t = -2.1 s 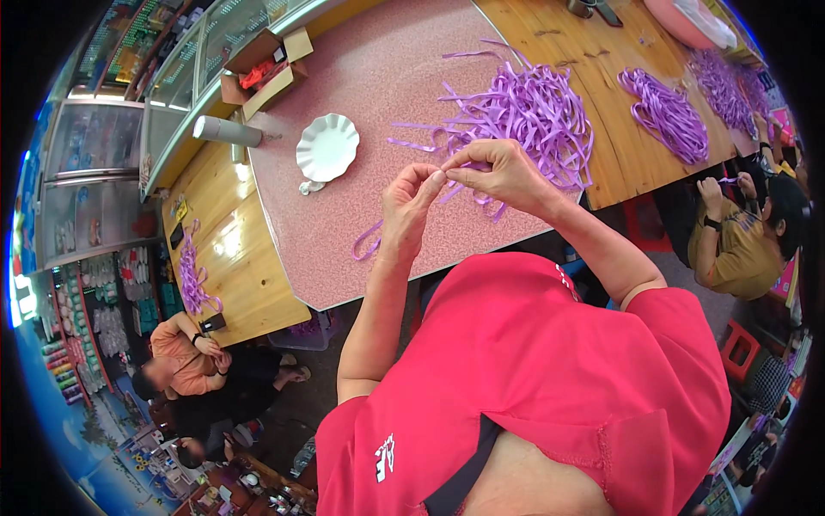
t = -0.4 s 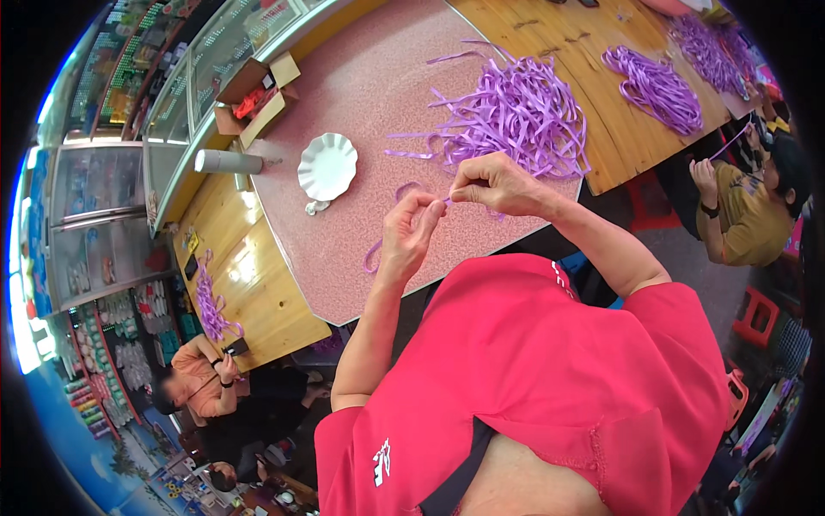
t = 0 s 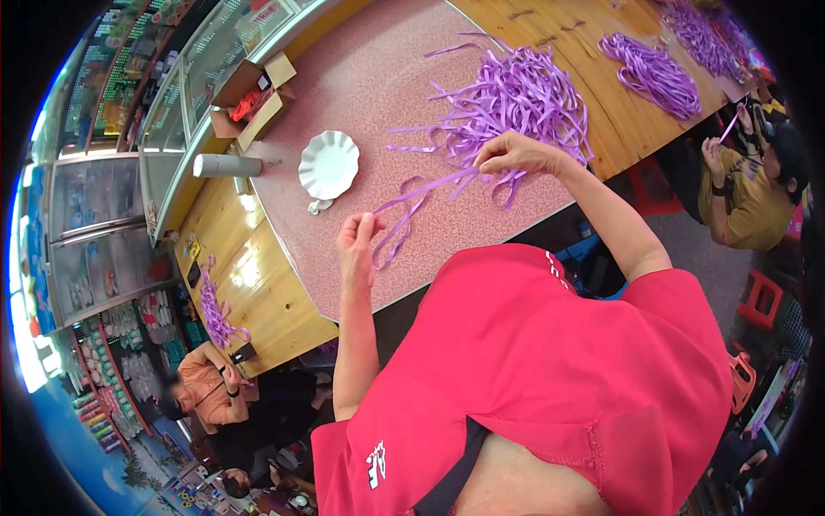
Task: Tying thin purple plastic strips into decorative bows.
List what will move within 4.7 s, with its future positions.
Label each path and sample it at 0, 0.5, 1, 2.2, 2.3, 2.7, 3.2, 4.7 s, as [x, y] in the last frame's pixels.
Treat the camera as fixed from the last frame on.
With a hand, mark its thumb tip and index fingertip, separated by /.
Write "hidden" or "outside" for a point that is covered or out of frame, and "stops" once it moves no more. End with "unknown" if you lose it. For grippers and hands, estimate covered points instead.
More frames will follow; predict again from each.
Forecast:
thin purple plastic strip: [432, 184] [433, 183] [471, 171] [434, 168] [360, 231] [352, 208] [345, 188] [437, 135]
left hand: [372, 215]/[377, 218] [388, 213]/[369, 187] [448, 177]/[448, 168] [300, 265]/[310, 269] [282, 279]/[292, 282] [309, 255]/[319, 261] [396, 216]/[402, 219] [357, 221]/[362, 221]
right hand: [482, 172]/[476, 170] [453, 168]/[450, 175] [466, 167]/[458, 183] [551, 117]/[557, 126] [563, 110]/[567, 120] [533, 120]/[533, 127] [483, 137]/[484, 136] [500, 102]/[494, 109]

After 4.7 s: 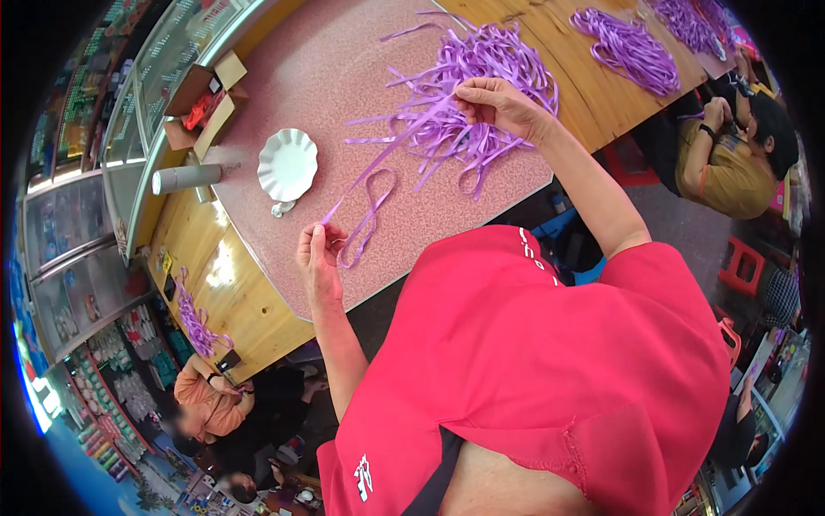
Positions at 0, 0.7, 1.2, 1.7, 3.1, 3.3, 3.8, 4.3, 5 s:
thin purple plastic strip: [387, 152] [412, 175] [426, 190] [477, 118] outside stops
thin purple plastic strip: hidden hidden hidden hidden hidden hidden [424, 113] [436, 104] [436, 73]
left hand: [319, 227]/[324, 226] [407, 185]/[413, 178] [416, 181]/[430, 176] [402, 198]/[413, 194] [370, 330]/[366, 312] outside outside outside [423, 302]/[398, 267]
right hand: [463, 89]/[457, 96] [409, 124]/[405, 138] [433, 198]/[411, 180] [536, 32]/[531, 33] [428, 117]/[427, 113] [431, 117]/[429, 112] [430, 114]/[428, 109] [439, 108]/[435, 99] [461, 70]/[442, 61]

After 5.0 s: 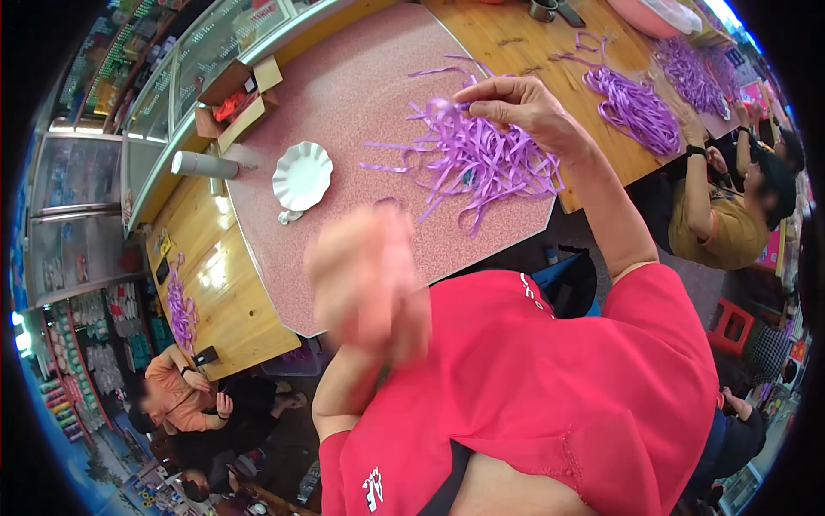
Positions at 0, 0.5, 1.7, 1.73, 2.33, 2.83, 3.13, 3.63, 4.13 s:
thin purple plastic strip: [451, 110] [445, 118] [431, 138] [428, 138] [402, 171] [372, 195] [365, 199] [363, 193] [363, 203]
left hand: [413, 288]/[396, 252] [437, 127]/[447, 129] [400, 182]/[395, 151] [417, 176]/[408, 140] [329, 226]/[331, 226] [358, 187]/[368, 188] [350, 192]/[359, 197] [365, 194]/[360, 175] [349, 191]/[373, 211]
right hand: [473, 109]/[458, 100] [464, 119]/[451, 112] [453, 136]/[447, 127] [449, 139]/[443, 130] [489, 123]/[485, 117] [371, 189]/[363, 180] [369, 198]/[363, 188] [373, 190]/[374, 185] [373, 204]/[373, 197]

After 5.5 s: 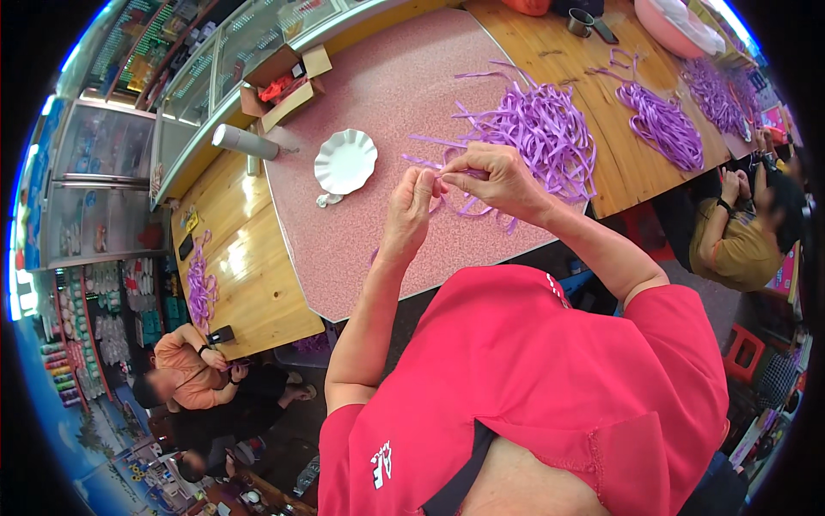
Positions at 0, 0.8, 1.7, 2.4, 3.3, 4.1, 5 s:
thin purple plastic strip: [437, 173] [436, 164] [429, 160] [433, 163] [433, 156] [434, 156] [437, 165]
left hand: [430, 173]/[439, 188] [425, 174]/[421, 172] [416, 163]/[426, 162] [430, 173]/[429, 165] [432, 159]/[425, 153] [436, 163]/[428, 162] [428, 169]/[426, 161]
right hand: [456, 180]/[450, 173] [447, 167]/[445, 167] [439, 164]/[437, 165] [446, 176]/[443, 167] [446, 150]/[442, 161] [445, 154]/[440, 159] [448, 167]/[444, 167]

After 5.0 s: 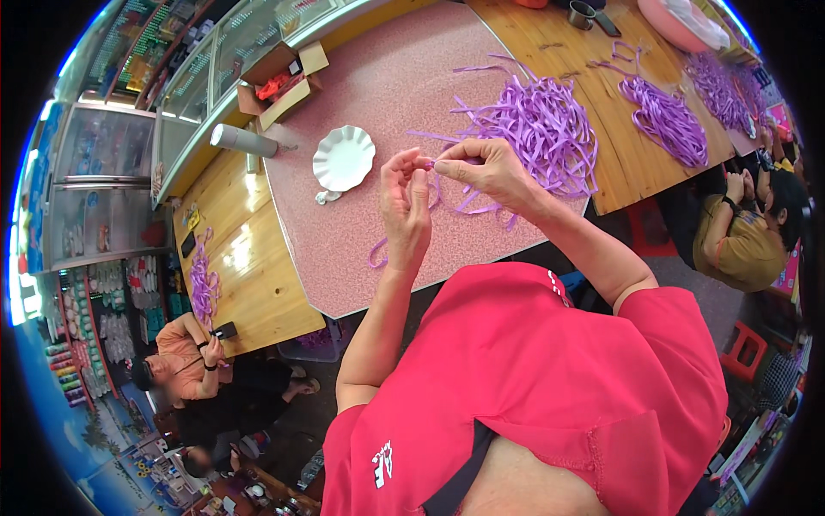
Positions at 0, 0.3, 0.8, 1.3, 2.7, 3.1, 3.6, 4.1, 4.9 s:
thin purple plastic strip: [431, 164] [433, 164] [439, 165] [437, 165] [441, 178] [481, 175] [454, 215] [438, 184] [420, 191]
left hand: [422, 168]/[419, 160] [433, 174]/[426, 164] [438, 175]/[432, 169] [437, 174]/[428, 171] [474, 203]/[474, 184] [417, 224]/[421, 224] [417, 226]/[421, 230] [415, 189]/[420, 192] [412, 188]/[418, 194]
right hand: [442, 166]/[439, 165] [441, 169]/[440, 166] [447, 171]/[445, 169] [446, 170]/[443, 168] [456, 169]/[447, 177] [578, 75]/[568, 74] [492, 162]/[486, 140] [457, 176]/[461, 177] [433, 196]/[427, 183]

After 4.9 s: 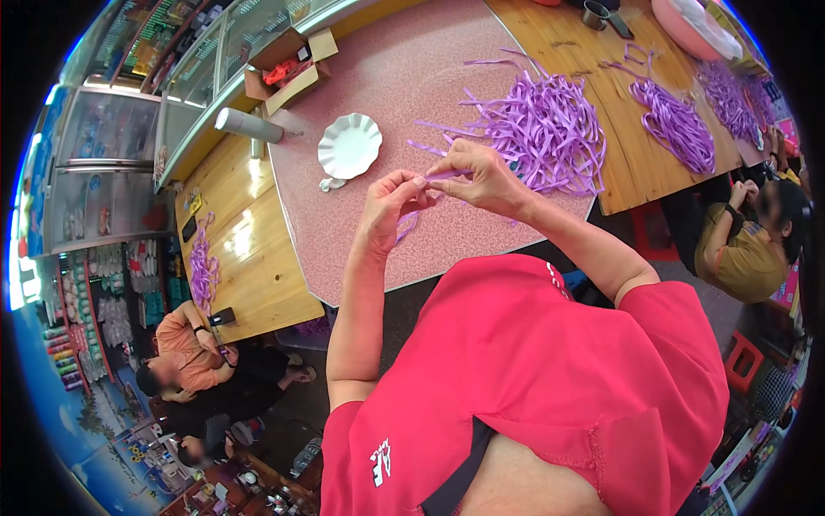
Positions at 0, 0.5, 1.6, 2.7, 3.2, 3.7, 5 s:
thin purple plastic strip: [427, 181] [433, 176] [450, 163] [439, 177] [464, 165] [450, 166] [445, 162]
left hand: [419, 177]/[424, 184] [433, 182]/[433, 167] [450, 178]/[448, 174] [420, 165]/[426, 167] [432, 182]/[438, 181] [447, 175]/[443, 176] [448, 175]/[448, 175]
right hand: [440, 186]/[435, 173] [442, 177]/[440, 172] [458, 169]/[461, 175] [463, 190]/[456, 187] [488, 134]/[480, 133] [460, 165]/[455, 170] [453, 163]/[448, 165]

